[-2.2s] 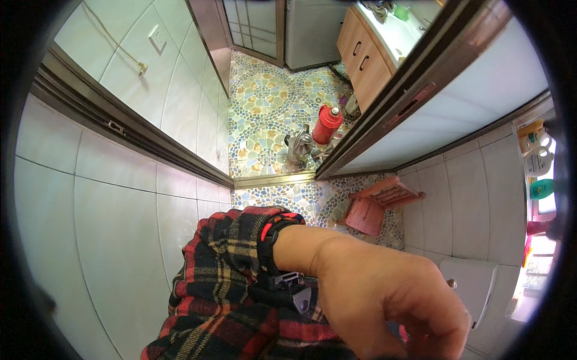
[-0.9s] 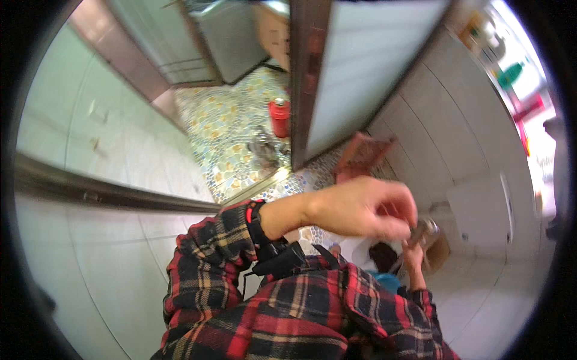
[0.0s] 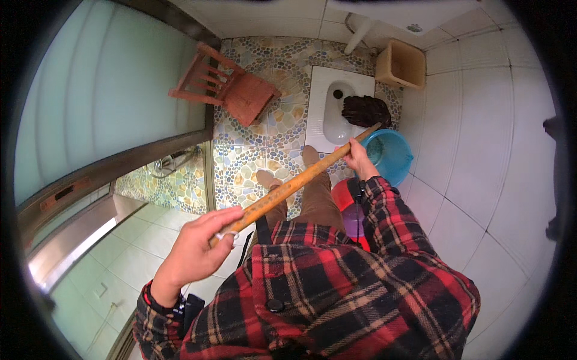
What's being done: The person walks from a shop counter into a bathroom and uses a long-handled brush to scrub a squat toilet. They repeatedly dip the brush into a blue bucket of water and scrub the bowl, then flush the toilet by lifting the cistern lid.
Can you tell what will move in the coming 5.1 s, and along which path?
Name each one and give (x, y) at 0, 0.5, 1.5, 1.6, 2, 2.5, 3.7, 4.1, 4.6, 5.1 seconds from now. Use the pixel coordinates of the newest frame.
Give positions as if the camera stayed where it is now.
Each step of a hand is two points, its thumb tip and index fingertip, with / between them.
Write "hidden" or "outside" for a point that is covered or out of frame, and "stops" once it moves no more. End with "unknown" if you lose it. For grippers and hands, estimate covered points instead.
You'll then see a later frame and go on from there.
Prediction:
wooden-handled rag mop: (329, 160) (284, 186) (257, 217) (257, 217) (260, 214) (253, 215) (253, 214) (249, 212) (265, 192) (304, 159)
left hand: (231, 238)/(239, 214) (177, 271)/(175, 268) (181, 291)/(180, 289) (180, 289)/(179, 288) unknown
right hand: (350, 139)/(346, 141) (302, 162)/(303, 165) (268, 194)/(269, 196) (268, 193)/(269, 196) (267, 192)/(268, 194) (266, 191)/(268, 193) (265, 192)/(266, 194) (262, 190)/(263, 192) (286, 165)/(286, 167) (324, 137)/(323, 139)

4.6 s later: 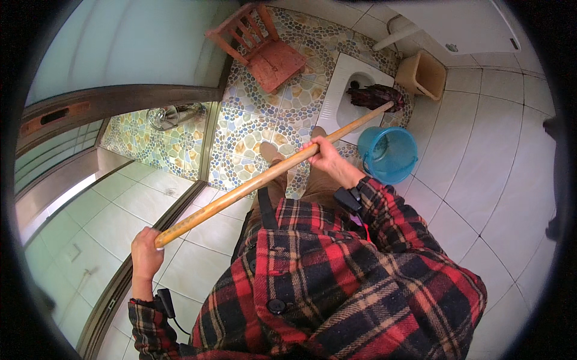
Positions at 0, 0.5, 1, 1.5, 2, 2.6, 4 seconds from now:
wooden-handled rag mop: (293, 160) (342, 134) (400, 130) (418, 138) (446, 180) (466, 174) (526, 110)
left hand: (158, 244)/(159, 238) (189, 198)/(202, 177) (353, 178)/(378, 153) (434, 195)/(463, 168) (424, 157)/(428, 147) (424, 131)/(424, 126) (340, 30)/(341, 30)
right hand: (311, 139)/(310, 141) (349, 121)/(348, 122) (378, 127)/(382, 117) (388, 128)/(399, 119) (439, 165)/(440, 162) (460, 155)/(457, 156) unknown

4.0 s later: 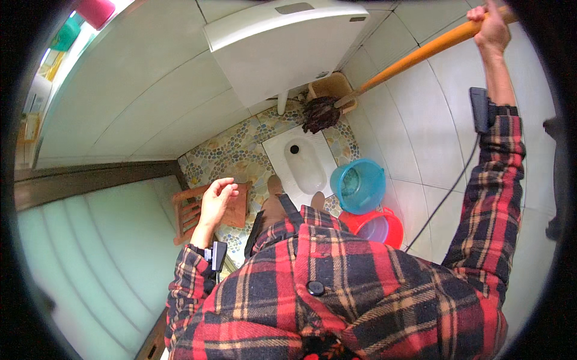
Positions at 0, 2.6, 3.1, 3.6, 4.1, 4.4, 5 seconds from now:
wooden-handled rag mop: (415, 58) (385, 85) (356, 163) (302, 192) (280, 218) (273, 224) (271, 224)
left hand: (230, 186)/(231, 180) (346, 103)/(360, 121) (342, 159)/(343, 162) (306, 174)/(304, 176) (292, 187)/(289, 190) (288, 190)/(284, 192) (286, 189)/(283, 189)

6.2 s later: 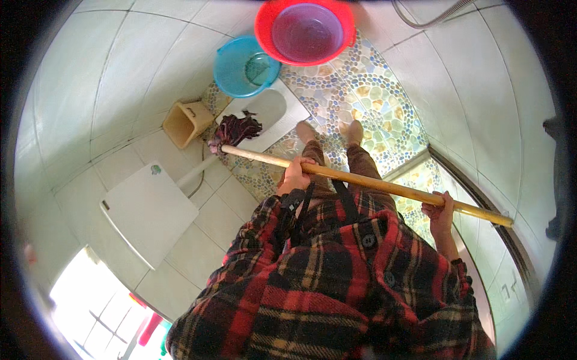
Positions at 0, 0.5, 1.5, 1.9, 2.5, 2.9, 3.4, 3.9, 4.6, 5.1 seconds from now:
wooden-handled rag mop: (347, 177) (345, 173) (291, 123) (191, 138) (223, 188) (224, 195) (214, 198) (209, 189) (211, 183) (213, 190)
blue plastic bucket: (245, 67) (245, 67) (245, 67) (245, 67) (245, 67) (250, 67) (282, 97) (367, 102) (387, 119) (387, 119)
left hand: (303, 159)/(308, 161) (305, 158)/(306, 152) (280, 117)/(280, 120) (208, 126)/(209, 126) (220, 165)/(225, 164) (221, 174)/(226, 171) (215, 169)/(220, 167) (213, 163)/(218, 162) (216, 155)/(222, 154) (216, 160)/(223, 160)
right hand: (444, 189)/(431, 192) (443, 184)/(428, 184) (338, 99)/(332, 97) (298, 59)/(301, 57) (294, 82)/(300, 85) (282, 71)/(287, 71) (318, 100)/(321, 102) (395, 120)/(400, 120) (410, 112)/(416, 108) (341, 59)/(342, 57)

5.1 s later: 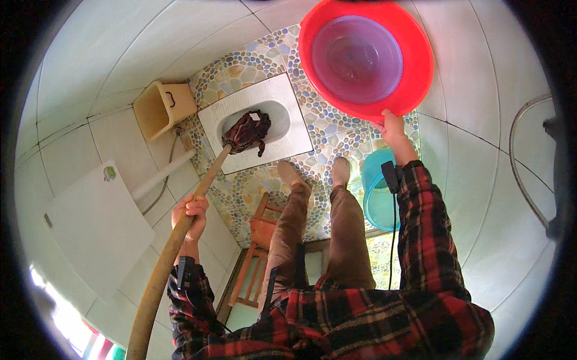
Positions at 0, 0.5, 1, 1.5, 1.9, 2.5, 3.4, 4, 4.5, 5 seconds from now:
wooden-handled rag mop: (179, 234) (173, 230) (167, 188) (334, 85) (353, 203) (362, 221) (344, 192) (342, 183) stops
red tub with nested purple basin: (365, 59) (341, 90) (341, 125) stops
left hand: (188, 195)/(196, 197) (185, 190)/(192, 190) (184, 164)/(193, 163) (270, 133)/(271, 131) (321, 193)/(318, 174) (358, 216)/(355, 213) (358, 215)/(355, 200) (354, 194)/(350, 190) (334, 197)/(328, 188) (334, 184)/(328, 173)
right hand: (380, 109)/(381, 104) (330, 144)/(337, 139) (296, 190)/(292, 188) outside (436, 310)/(454, 303) (425, 316)/(433, 315) (400, 298)/(406, 287) (393, 300)/(396, 292) (392, 299)/(392, 290) (381, 298)/(381, 290)

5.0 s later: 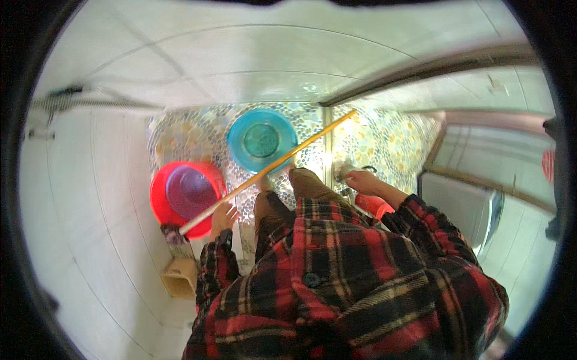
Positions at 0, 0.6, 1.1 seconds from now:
left hand: (224, 205)/(225, 202) (224, 164)/(225, 163) (333, 109)/(324, 108)
right hand: (346, 183)/(345, 177) (372, 193)/(373, 195) (389, 178)/(386, 180)

